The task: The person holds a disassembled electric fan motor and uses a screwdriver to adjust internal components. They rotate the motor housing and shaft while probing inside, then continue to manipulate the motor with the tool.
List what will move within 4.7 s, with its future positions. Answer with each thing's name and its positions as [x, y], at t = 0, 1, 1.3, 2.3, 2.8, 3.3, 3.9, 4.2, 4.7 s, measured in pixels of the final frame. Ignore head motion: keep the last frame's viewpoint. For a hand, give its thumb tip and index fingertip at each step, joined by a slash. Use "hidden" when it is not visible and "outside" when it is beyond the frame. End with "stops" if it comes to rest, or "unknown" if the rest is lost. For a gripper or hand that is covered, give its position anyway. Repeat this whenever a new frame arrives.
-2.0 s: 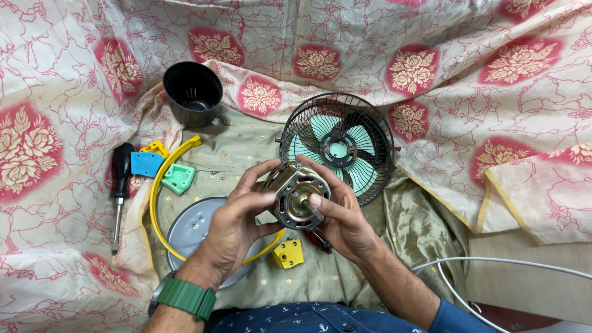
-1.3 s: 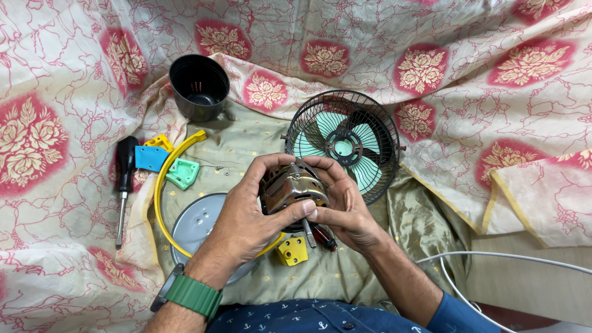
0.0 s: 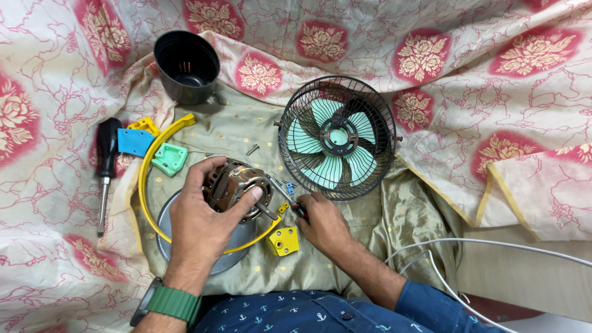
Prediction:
metal fan motor: [237, 191] [218, 182] [210, 184] [206, 187] [209, 185] [208, 187] [210, 189] [208, 188] [209, 177]
red and black screwdriver: [294, 205] [284, 198] [274, 204] [270, 203] [275, 201] [270, 205] [270, 209] [267, 208] [272, 203]
left hand: [257, 194]/[221, 163] [237, 191]/[211, 155] [229, 192]/[203, 157] [225, 196]/[199, 160] [226, 193]/[205, 158] [226, 194]/[205, 161] [226, 196]/[204, 165] [226, 196]/[204, 163] [225, 190]/[198, 151]
right hand: [300, 220]/[301, 202] [287, 215]/[286, 192] [281, 221]/[279, 197] [276, 221]/[275, 195] [277, 210]/[278, 191] [278, 207]/[280, 222] [278, 206]/[273, 227] [276, 208]/[272, 224] [276, 207]/[274, 213]

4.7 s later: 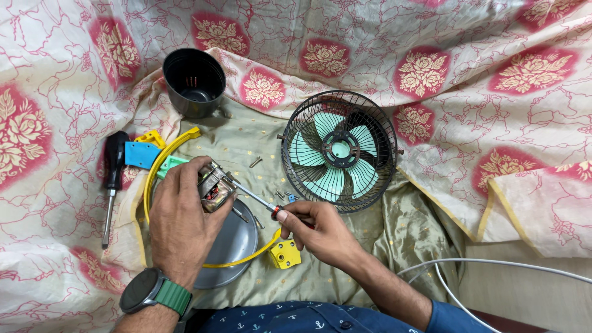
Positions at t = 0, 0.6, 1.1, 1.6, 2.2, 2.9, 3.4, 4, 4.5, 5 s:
metal fan motor: [215, 187] [211, 186] [207, 185] [210, 185] [214, 189] [269, 216] [281, 232] [283, 231] [284, 227] [279, 221]
red and black screwdriver: [275, 212] [274, 211] [271, 211] [272, 212] [290, 200] [292, 209] [296, 214] [302, 209] [308, 203] [306, 199]
left hand: [230, 199]/[204, 161] [226, 194]/[202, 162] [224, 195]/[199, 163] [227, 194]/[203, 162] [232, 199]/[198, 160] [290, 228]/[255, 184] [274, 211]/[272, 204] [278, 208]/[271, 204] [284, 202]/[273, 205] [260, 196]/[253, 193]
right hand: [279, 217]/[277, 222] [275, 217]/[275, 218] [275, 223]/[278, 223] [282, 208]/[271, 230] [289, 203]/[282, 214] [283, 204]/[286, 227] [296, 211]/[285, 232] [297, 213]/[291, 224] [299, 211]/[295, 220] [293, 210]/[288, 219]

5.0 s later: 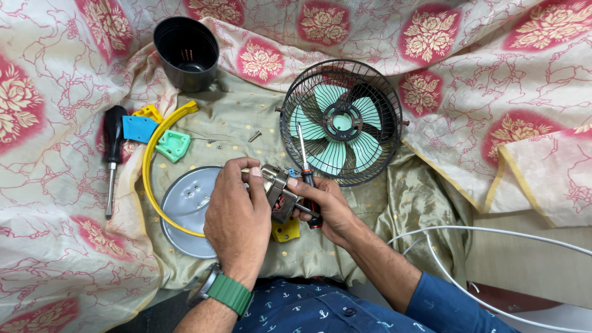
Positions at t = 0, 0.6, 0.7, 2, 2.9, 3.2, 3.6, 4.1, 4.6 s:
metal fan motor: [278, 193] [276, 172] [274, 172] [252, 171] [271, 187] [274, 207] [275, 202] [272, 193] [264, 168]
red and black screwdriver: [306, 171] [303, 168] [300, 166] [300, 165] [314, 146] [301, 146] [297, 145] [299, 140] [292, 138]
left hand: [257, 166]/[250, 165] [249, 152]/[254, 158] [248, 147]/[266, 157] [270, 172]/[234, 157] [259, 161]/[258, 169] [268, 175]/[267, 173] [286, 181]/[273, 176] [286, 185]/[264, 164] [284, 184]/[261, 142]
right hand: [292, 182]/[288, 192] [304, 164]/[288, 178] [304, 163]/[286, 176] [288, 175]/[285, 180] [299, 169]/[292, 157] [290, 175]/[283, 160] [286, 172]/[282, 160] [286, 161]/[287, 162] [282, 154]/[291, 167]

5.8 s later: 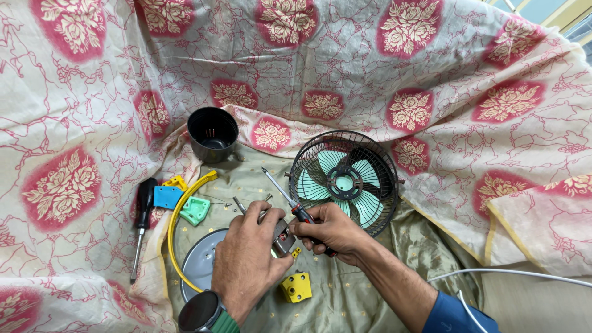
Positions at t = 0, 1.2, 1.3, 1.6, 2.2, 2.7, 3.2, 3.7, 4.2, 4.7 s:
metal fan motor: [278, 237] [288, 240] [290, 243] [280, 241] [274, 241] [275, 246] [277, 246] [274, 243] [272, 240] [268, 235]
red and black screwdriver: [294, 205] [308, 204] [309, 201] [293, 207] [291, 211] [287, 217] [286, 224] [293, 213] [291, 211] [296, 208]
left hand: [288, 261]/[280, 209] [298, 256]/[283, 213] [301, 258]/[283, 220] [295, 249]/[276, 217] [286, 254]/[270, 220] [281, 265]/[277, 226] [286, 262]/[277, 225] [284, 256]/[272, 218] [281, 255]/[268, 219] [279, 247]/[266, 213]
right hand: [293, 229]/[297, 235] [302, 227]/[301, 231] [298, 227]/[298, 230] [280, 231]/[282, 228] [283, 232]/[289, 238] [286, 242]/[292, 244] [291, 243]/[300, 244] [288, 234]/[290, 238] [284, 228]/[289, 239] [284, 227]/[286, 231]

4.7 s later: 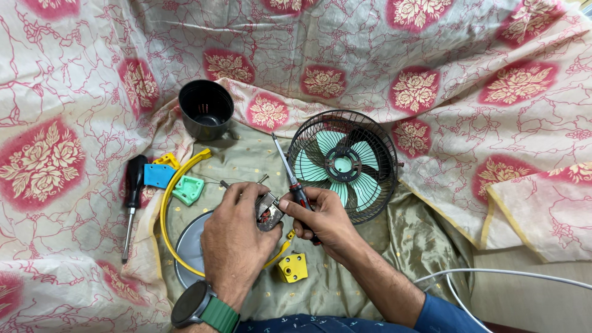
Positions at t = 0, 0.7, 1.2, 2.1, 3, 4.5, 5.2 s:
metal fan motor: [265, 212] [269, 216] [273, 212] [269, 202] [256, 192] [237, 226] [231, 224]
red and black screwdriver: [295, 185] [284, 188] [296, 181] [296, 193] [309, 189] [305, 216] [275, 218]
left hand: [277, 224]/[264, 189] [276, 233]/[269, 193] [281, 225]/[271, 185] [283, 222]/[263, 173] [232, 183]/[252, 188] [208, 205]/[237, 209] [204, 213]/[229, 209]
right hand: [282, 205]/[284, 208] [282, 210]/[288, 216] [287, 198]/[293, 211] [290, 206]/[289, 207] [295, 203]/[291, 191] [293, 231]/[292, 228] [273, 237]/[281, 232]

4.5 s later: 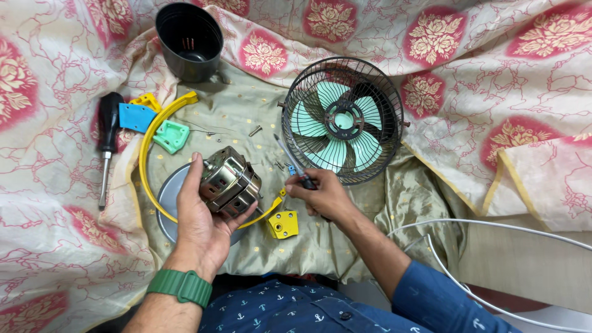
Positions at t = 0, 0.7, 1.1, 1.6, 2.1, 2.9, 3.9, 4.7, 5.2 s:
metal fan motor: [228, 182] [222, 179] [231, 169] [263, 170] [279, 191] [277, 186] [253, 190] [256, 196] [254, 199]
red and black screwdriver: [302, 176] [270, 176] [294, 148] [302, 150] [302, 182] [302, 146] [324, 143] [318, 149] [309, 152]
small metal screw: hidden hidden hidden hidden hidden hidden [306, 158] [286, 173] [280, 179]
left hand: [195, 157]/[229, 164] [191, 165]/[220, 163] [228, 170]/[223, 142] [278, 188]/[233, 100] [258, 214]/[309, 155] [281, 168]/[278, 163] [258, 177]/[248, 168] [264, 180]/[252, 170] [263, 185]/[250, 176]
right hand: [289, 191]/[288, 188] [267, 195]/[276, 190] [280, 165]/[280, 167] [299, 142]/[289, 163] [309, 141]/[280, 187] [291, 170]/[282, 158] [314, 160]/[298, 152] [299, 170]/[288, 167] [289, 182]/[283, 176]

